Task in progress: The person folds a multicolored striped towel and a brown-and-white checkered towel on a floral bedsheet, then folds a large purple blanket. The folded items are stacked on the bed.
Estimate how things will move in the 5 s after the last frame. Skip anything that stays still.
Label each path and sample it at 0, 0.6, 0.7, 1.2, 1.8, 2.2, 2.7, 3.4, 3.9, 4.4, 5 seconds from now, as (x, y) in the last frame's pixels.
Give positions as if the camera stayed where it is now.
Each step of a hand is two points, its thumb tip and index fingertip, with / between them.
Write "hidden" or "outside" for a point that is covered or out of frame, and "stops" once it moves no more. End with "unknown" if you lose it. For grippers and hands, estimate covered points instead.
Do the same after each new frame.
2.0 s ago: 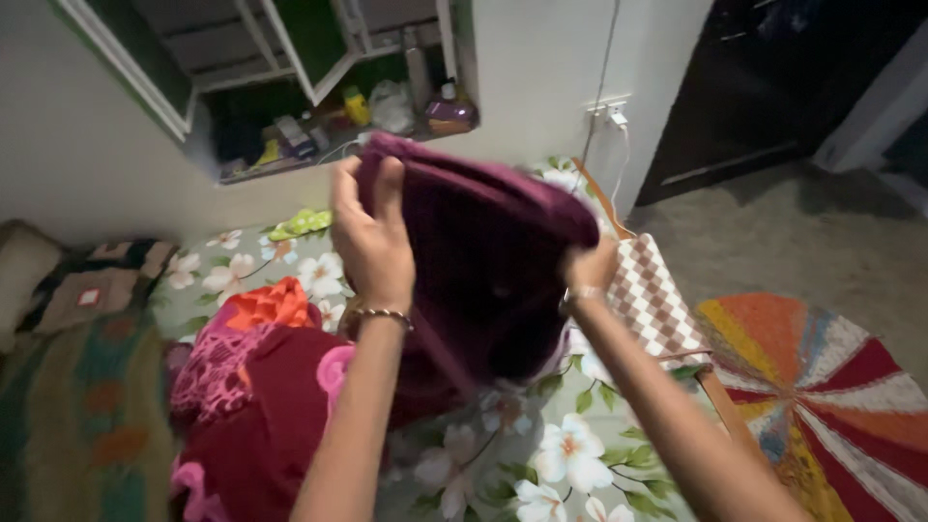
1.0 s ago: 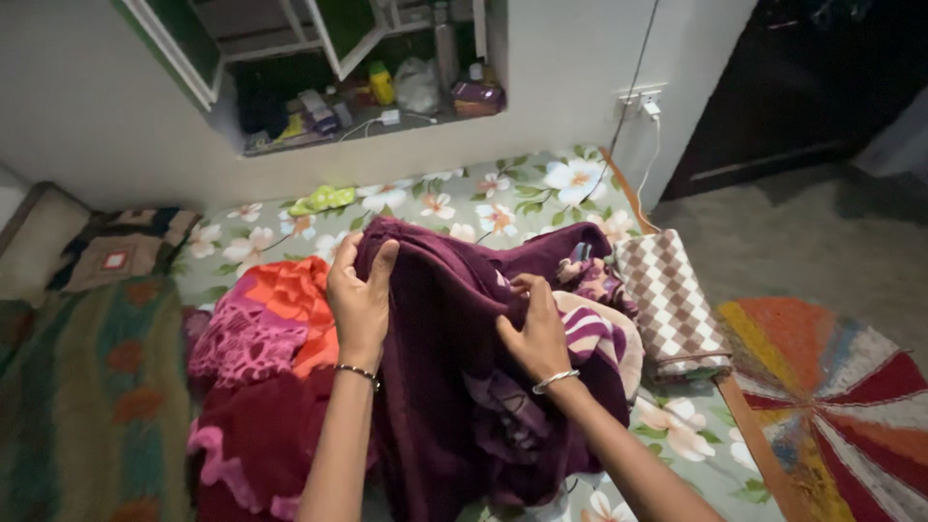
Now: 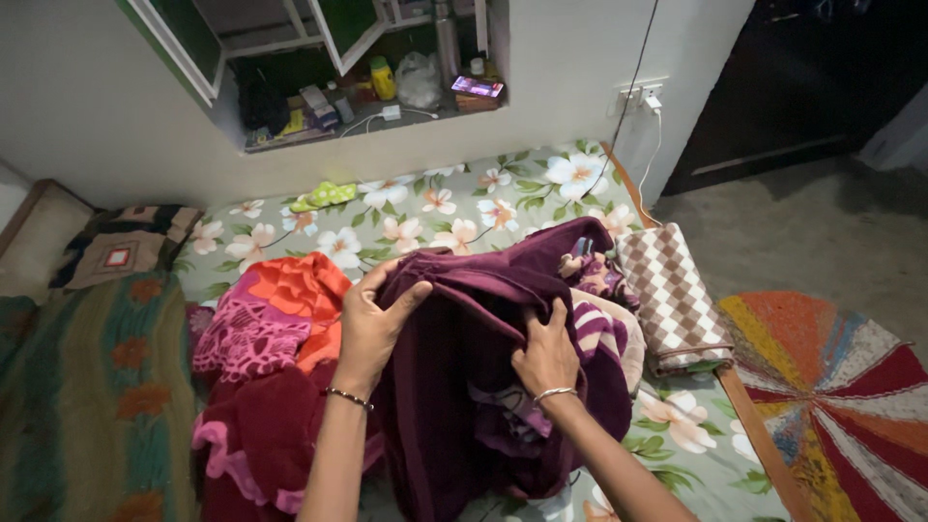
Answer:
large purple blanket: (476, 377) (477, 376) (477, 376) (489, 382) (491, 363) (480, 382) (487, 393) (466, 386) (467, 370) (469, 350) (464, 373)
left hand: (431, 286)/(424, 261) (413, 268)/(394, 262) (401, 262)/(386, 260) (418, 297)/(407, 282) (405, 320)/(396, 301) (366, 312)/(359, 298) (365, 351)/(361, 331) (337, 296)/(328, 277) (300, 288)/(291, 268) (308, 294)/(302, 275) (327, 327)/(324, 306)
right hand: (520, 352)/(532, 325) (521, 333)/(523, 321) (515, 347)/(514, 337) (558, 330)/(559, 303) (596, 233)/(590, 226) (572, 308)/(548, 294) (546, 345)/(521, 329) (542, 400)/(535, 369) (678, 329)/(687, 319) (616, 250)/(599, 232) (507, 342)/(482, 296)

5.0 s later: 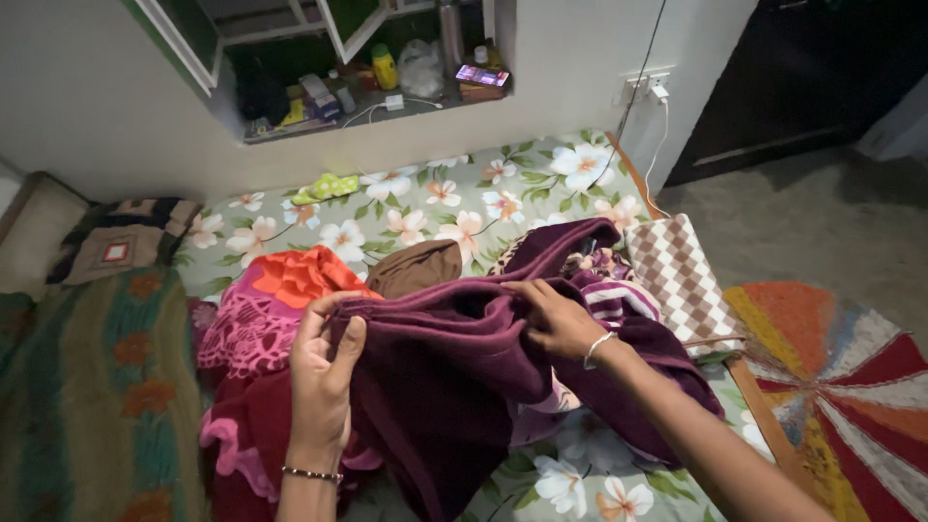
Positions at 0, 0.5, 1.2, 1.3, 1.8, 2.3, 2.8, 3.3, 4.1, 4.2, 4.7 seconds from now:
large purple blanket: (493, 365) (501, 369) (509, 377) (509, 374) (469, 330) (541, 344) (512, 350) (519, 350) (556, 288) (543, 321) (521, 367)
left hand: (362, 320)/(356, 299) (382, 339)/(377, 317) (397, 400)/(390, 370) (383, 389)/(376, 361) (283, 248)/(274, 249) (533, 273)/(524, 223) (490, 293)/(486, 268) (493, 291)/(487, 264) (461, 232)/(466, 192) (471, 259)/(478, 222) (460, 374)/(475, 340)
right hand: (530, 334)/(505, 288) (532, 324)/(514, 277) (517, 322)/(498, 291) (521, 315)/(507, 291) (547, 238)/(557, 216) (530, 259)/(530, 225) (523, 319)/(559, 277) (576, 390)/(611, 368) (796, 216)/(791, 188) (766, 266)/(754, 233) (652, 285)/(635, 268)

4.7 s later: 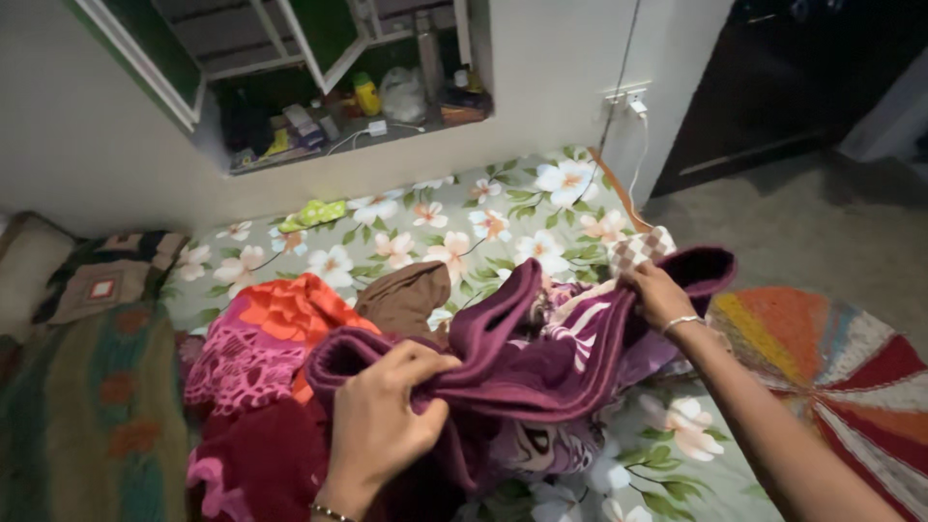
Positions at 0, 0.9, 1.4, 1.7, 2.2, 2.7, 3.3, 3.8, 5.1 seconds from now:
large purple blanket: (508, 384) (493, 407) (496, 318) (507, 307) (479, 300) (469, 257) (480, 297) (470, 294) (442, 336)
left hand: (440, 395)/(454, 360) (429, 457)/(454, 418) (346, 342)/(345, 299) (336, 316)/(329, 270) (295, 282)/(277, 241) (315, 180)/(288, 158) (466, 357)/(433, 325) (461, 344)/(467, 316) (454, 337)/(458, 335)
right hand: (639, 298)/(621, 281) (542, 321)/(524, 305) (681, 193)/(679, 156) (746, 188)/(747, 156) (751, 196)/(771, 180) (642, 154)/(634, 165) (527, 244)/(526, 256) (536, 224)/(533, 236) (525, 343)/(510, 308)

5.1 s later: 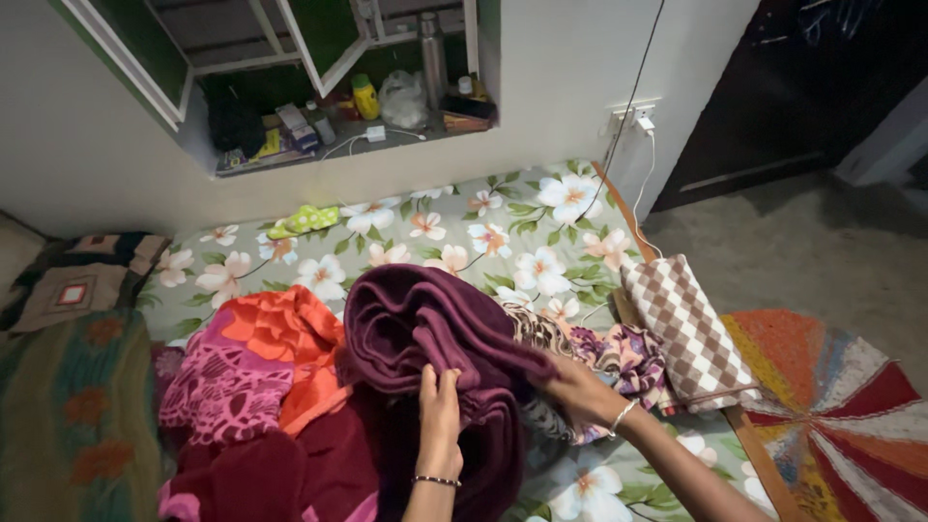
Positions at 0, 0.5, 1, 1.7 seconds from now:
left hand: (451, 370)/(454, 366) (466, 380)/(469, 368) (458, 361)/(463, 359) (459, 350)/(461, 352)
right hand: (529, 381)/(512, 340) (497, 377)/(469, 327) (493, 371)/(473, 320) (479, 370)/(495, 320)

